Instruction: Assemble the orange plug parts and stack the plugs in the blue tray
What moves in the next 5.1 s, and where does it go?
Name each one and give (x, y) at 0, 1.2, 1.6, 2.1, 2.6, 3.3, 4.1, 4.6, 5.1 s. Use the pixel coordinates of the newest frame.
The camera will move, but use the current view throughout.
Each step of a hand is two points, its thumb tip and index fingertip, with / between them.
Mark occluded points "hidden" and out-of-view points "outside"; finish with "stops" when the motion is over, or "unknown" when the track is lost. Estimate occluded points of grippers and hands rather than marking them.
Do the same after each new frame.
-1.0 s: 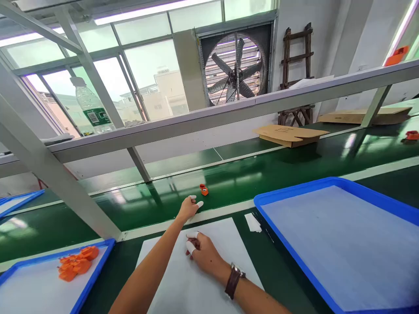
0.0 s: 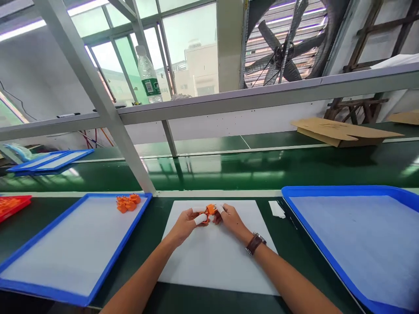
orange plug: (209, 212) (202, 214) (203, 214) (203, 214) (206, 216) (206, 211) (120, 201) hidden hidden
left hand: (206, 216)/(209, 212) (204, 222)/(205, 215) (205, 227)/(207, 216) (206, 227)/(208, 218) (206, 227)/(210, 218) (206, 225)/(207, 213) (131, 202)/(123, 199) (127, 218)/(120, 214) (175, 205)/(176, 201)
right hand: (215, 205)/(212, 212) (210, 222)/(206, 216) (213, 221)/(210, 217) (212, 225)/(208, 220) (211, 224)/(210, 221) (218, 210)/(214, 215) (216, 220)/(212, 216) stops

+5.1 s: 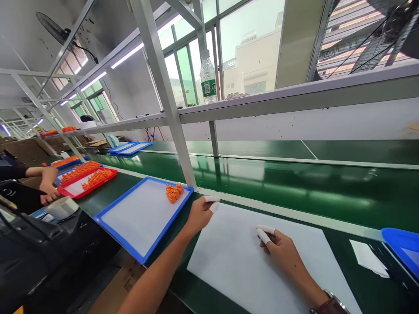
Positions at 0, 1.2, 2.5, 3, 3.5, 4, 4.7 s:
orange plug: hidden hidden (248, 234) (250, 234) (246, 231) (185, 185) hidden
left hand: (217, 204)/(218, 200) (185, 187)/(182, 185) (243, 239)/(250, 230) (242, 236)/(253, 228) (248, 237)/(250, 222) (189, 189)/(186, 183) (180, 182)/(179, 177)
right hand: (261, 235)/(257, 229) (263, 236)/(259, 231) (257, 241)/(248, 230) (255, 238)/(247, 228) (260, 227)/(256, 221) (259, 228)/(255, 223) (259, 230)/(254, 225)

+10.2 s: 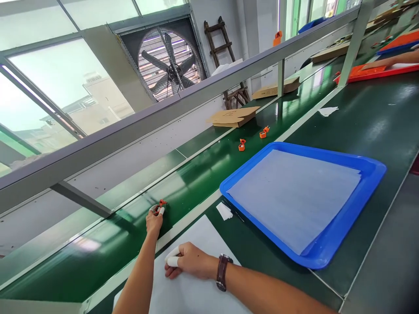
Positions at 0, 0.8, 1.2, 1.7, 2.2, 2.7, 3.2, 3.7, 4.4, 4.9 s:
orange plug: (162, 205) (142, 310) outside (135, 312) outside outside (136, 310) (139, 312) (138, 308) (143, 309)
left hand: (166, 208)/(160, 206) (158, 298)/(158, 285) (152, 308)/(153, 286) (156, 305)/(156, 284) (161, 307)/(160, 286) (164, 305)/(162, 287) (163, 301)/(159, 284) (163, 303)/(161, 288) stops
right hand: (165, 264)/(169, 268) (159, 293)/(159, 277) (153, 296)/(156, 298) (164, 295)/(165, 273) (165, 299)/(157, 296) (166, 298)/(157, 298) (163, 273)/(166, 285) (167, 292)/(161, 289) (165, 290)/(163, 287) (169, 291)/(163, 288)

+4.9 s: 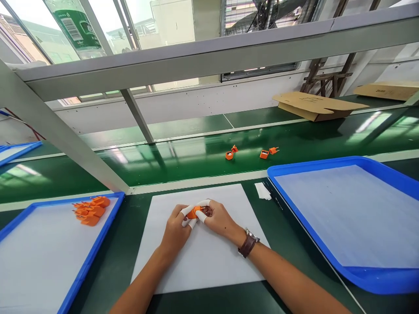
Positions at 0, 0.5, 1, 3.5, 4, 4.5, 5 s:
orange plug: (194, 212) (196, 213) (195, 213) hidden hidden hidden (74, 228)
orange plug: (231, 153) (231, 153) (231, 153) hidden hidden (245, 220) (225, 237)
orange plug: (268, 153) (268, 153) (268, 153) (268, 153) (248, 177) (232, 195) (214, 195)
right hand: (200, 213)/(195, 209) (199, 212)/(195, 209) (201, 204)/(196, 209) unknown

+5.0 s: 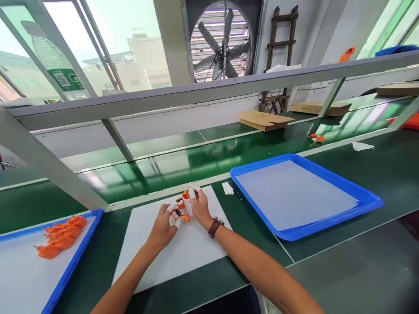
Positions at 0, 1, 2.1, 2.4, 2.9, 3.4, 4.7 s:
orange plug: (181, 215) (153, 222) (158, 222) (159, 223) (157, 220) (36, 263) (53, 249)
orange plug: (185, 196) (182, 202) (182, 202) (182, 202) (182, 202) (182, 202) (172, 210)
left hand: (178, 218)/(179, 203) (159, 224)/(160, 220) (164, 229)/(164, 219) (165, 230)/(165, 219) (165, 227)/(164, 217) (57, 254)/(44, 256) (173, 215)/(170, 206)
right hand: (192, 190)/(189, 187) (162, 223)/(162, 219) (168, 224)/(164, 221) (168, 225)/(163, 222) (174, 207)/(170, 215) (168, 218)/(169, 227) (177, 210)/(172, 205)

